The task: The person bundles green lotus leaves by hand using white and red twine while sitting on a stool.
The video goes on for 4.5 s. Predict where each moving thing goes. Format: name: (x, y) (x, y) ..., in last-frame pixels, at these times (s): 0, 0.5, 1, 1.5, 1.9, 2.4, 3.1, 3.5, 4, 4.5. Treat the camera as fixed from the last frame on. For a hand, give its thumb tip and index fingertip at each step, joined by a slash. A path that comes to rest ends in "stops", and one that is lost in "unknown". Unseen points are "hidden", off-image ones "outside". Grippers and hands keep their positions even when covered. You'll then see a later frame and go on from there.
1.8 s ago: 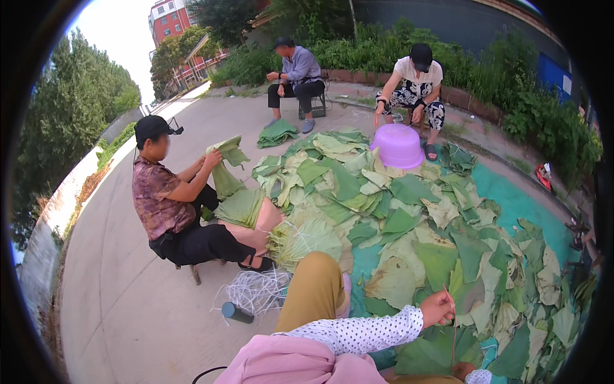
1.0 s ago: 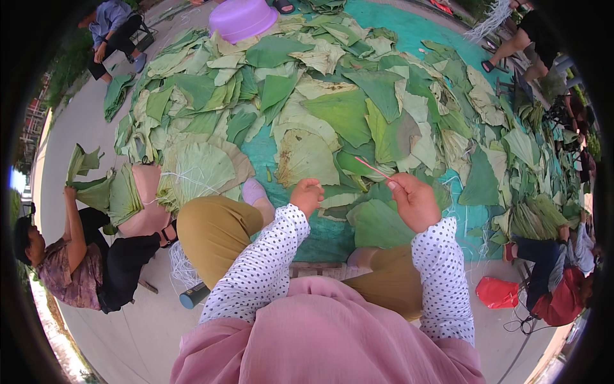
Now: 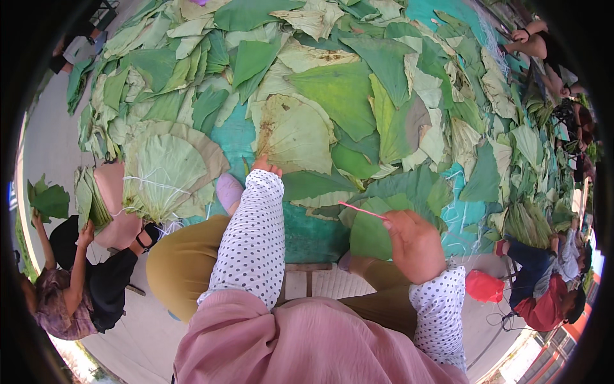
red twine with stiff threading tip: (365, 211) (346, 216) (364, 196) (356, 171) (361, 167) (357, 169) (400, 173) (391, 170) (354, 204) (347, 206)
brown-spotted pale lotus leaf: (294, 134) (273, 127) (313, 128) (387, 201) (384, 213) (386, 240) hidden hidden hidden hidden
pale green lotus leaf: hidden hidden hidden (393, 188) (393, 188) (393, 188) (393, 188) (393, 188) (393, 188) (264, 125)
left hand: (264, 154)/(268, 161) (275, 142)/(273, 151) (275, 130)/(269, 124) (317, 164)/(315, 143) (335, 172)/(334, 145) (357, 168)/(361, 161) (397, 164)/(398, 159) (370, 176)/(377, 169) (277, 167)/(278, 165) (267, 152)/(270, 158)
right hand: (393, 225)/(393, 218) (391, 225)/(390, 219) (389, 211)/(395, 212) (386, 189)/(393, 193) (386, 184)/(393, 188) (389, 191)/(396, 180) (421, 222)/(422, 205) (400, 202)/(394, 200) (384, 213)/(386, 212) (379, 214)/(381, 211)

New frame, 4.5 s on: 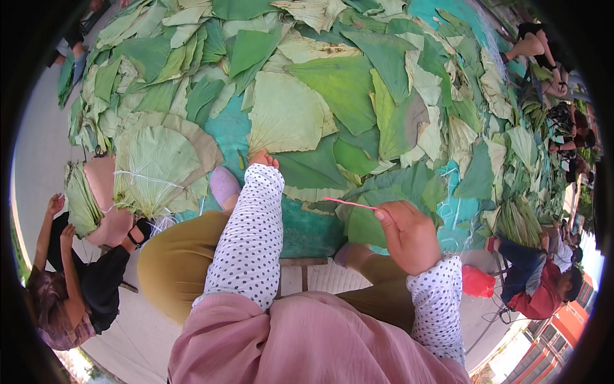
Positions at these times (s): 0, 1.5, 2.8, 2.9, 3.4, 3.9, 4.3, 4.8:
red twine with stiff threading tip: (351, 204) (348, 156) (381, 181) (393, 198) (387, 167) (380, 173) (371, 166) (357, 181)
pale green lotus leaf: (286, 115) (443, 344) (416, 314) (402, 292) hidden hidden hidden hidden
green lotus leaf with pale underside: (312, 168) (312, 168) (312, 168) (312, 168) (312, 168) (312, 168) (312, 168) (334, 170)
left hand: (264, 148)/(266, 153) (313, 159)/(307, 145) (386, 186)/(384, 184) (398, 194)/(395, 192) (396, 182)/(397, 180) (313, 183)/(313, 176) (330, 174)/(334, 167) (290, 171)/(297, 169)
right hand: (383, 212)/(385, 210) (366, 171)/(374, 176) (393, 216)/(398, 193) (408, 228)/(413, 209) (401, 212)/(403, 196) (417, 205)/(417, 201) (414, 198)/(416, 193) (402, 203)/(404, 200)

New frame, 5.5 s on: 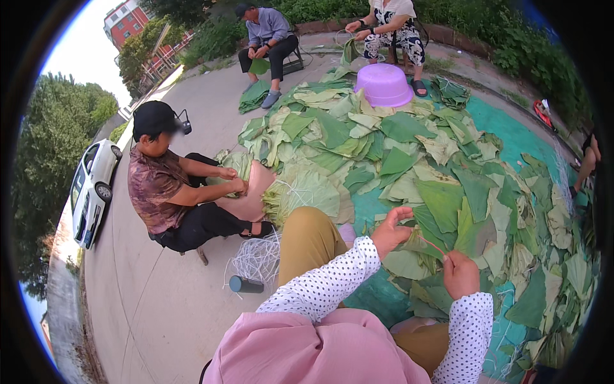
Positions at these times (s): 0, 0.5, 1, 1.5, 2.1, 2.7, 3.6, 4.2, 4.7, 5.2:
red twine with stiff threading tip: (434, 247) (428, 236) (446, 253) (444, 246) (449, 237) (434, 236) (440, 219) (442, 208) (438, 209) (441, 222)
green lotus leaf with pale underside: (413, 254) (441, 258) (449, 287) hidden hidden hidden hidden hidden hidden hidden
dark green lotus leaf: hidden hidden hidden (443, 220) (443, 220) (439, 215) (448, 218) (465, 222) (450, 223) (461, 242)
left hand: (411, 231)/(411, 211) (441, 248)/(438, 252) (453, 265)/(451, 268) (445, 244)/(443, 248) (403, 253)/(404, 253) (411, 207)/(410, 210) (409, 196)/(410, 196) (423, 190)/(416, 184) (415, 192)/(411, 185) (431, 216)/(432, 215)
right hand: (448, 257)/(451, 261) (446, 261)/(449, 255) (452, 285)/(456, 276) (457, 300)/(465, 289) (467, 263)/(467, 263) (456, 260)/(456, 257) (459, 244)/(461, 249) (452, 232)/(454, 234) (448, 231)/(449, 232) (444, 237)/(445, 235)

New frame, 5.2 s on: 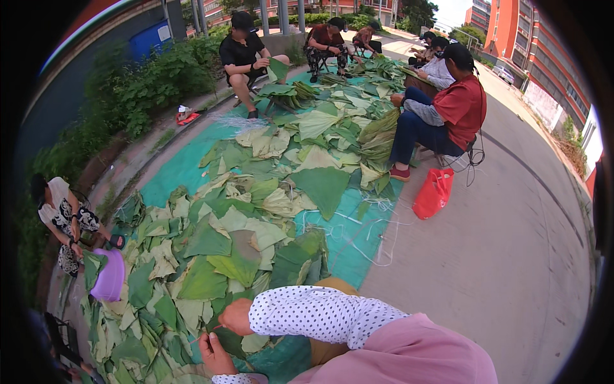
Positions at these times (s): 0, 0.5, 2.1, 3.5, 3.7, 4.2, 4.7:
red twine with stiff threading tip: (217, 327) (211, 348) (229, 335) (220, 339) (219, 342) stops
dark green lotus leaf: (228, 341) (229, 358) hidden hidden hidden hidden hidden
yellow-green lotus leaf with gray-brown patch: (238, 259) (238, 259) (238, 259) (205, 335) (209, 351) (219, 343) (220, 348)
left hand: (210, 336)/(210, 332) (220, 347)/(224, 346) (237, 347)/(243, 343) (186, 357)/(186, 357) (182, 360)/(184, 361) (186, 359)/(189, 358) (191, 357)/(193, 355)
right hand: (232, 328)/(231, 325) (236, 337)/(240, 332) (263, 323)/(265, 320) (260, 323)/(251, 322) stops

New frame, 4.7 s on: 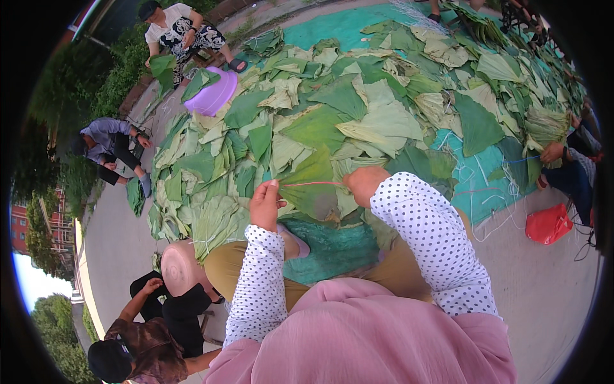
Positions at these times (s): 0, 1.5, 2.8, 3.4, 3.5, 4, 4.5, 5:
red twine with stiff threading tip: (312, 183) (315, 194) (317, 200) (311, 184) (313, 182) (303, 182) (306, 200) (320, 190)
bunch of threaded lotus leaves: (382, 230) (382, 230) (382, 230) (382, 230) (382, 230) (382, 230) (382, 230) (371, 223)
yellow-green lotus leaf with gray-brown patch: (312, 187) (350, 208) hidden hidden hidden hidden hidden hidden
light green veined lotus leaf: hidden (322, 179) (309, 209) (305, 196) (307, 195) (331, 194) (342, 206) (367, 186)
left hand: (274, 182)/(278, 181) (319, 190)/(325, 190) (275, 209)/(274, 210) (282, 199)/(276, 189) (284, 198)/(277, 188) (316, 192)/(321, 190) (331, 200)/(334, 200) (328, 188)/(330, 189)
right hand: (364, 190)/(355, 185) (361, 196)/(353, 190) (354, 199)/(358, 198) (351, 188)/(352, 186) (356, 188)/(353, 186) (347, 192)/(351, 189) (348, 205)/(350, 191) (400, 202)/(396, 195)

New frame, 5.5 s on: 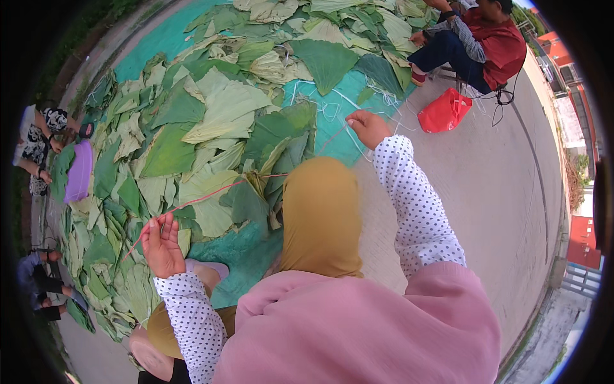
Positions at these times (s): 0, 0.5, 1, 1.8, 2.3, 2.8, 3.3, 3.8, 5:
red twine with stiff threading tip: (178, 208) (160, 218) (72, 233) (61, 276) (112, 286) (121, 284) (124, 262) (136, 248) (151, 275)
bunch of threaded lotus leaves: (261, 187) (256, 183) (240, 181) (237, 243) (234, 253) (235, 269) (258, 253) (259, 231) (247, 209)
left hand: (154, 222)/(157, 219) (121, 246)/(127, 241) (48, 281)/(50, 270) (44, 290)/(47, 286) (100, 295)/(104, 293) (110, 317)/(113, 313) (105, 301)/(109, 298) (181, 232)/(179, 232) (173, 246)/(175, 239)
right hand: (349, 127)/(347, 122) (311, 173)/(310, 161) (285, 149)/(288, 147) (289, 185)/(284, 179) (293, 216)/(277, 206) (198, 258)/(192, 249) (269, 218)/(265, 211) (268, 223)/(267, 218) (294, 160)/(282, 156)

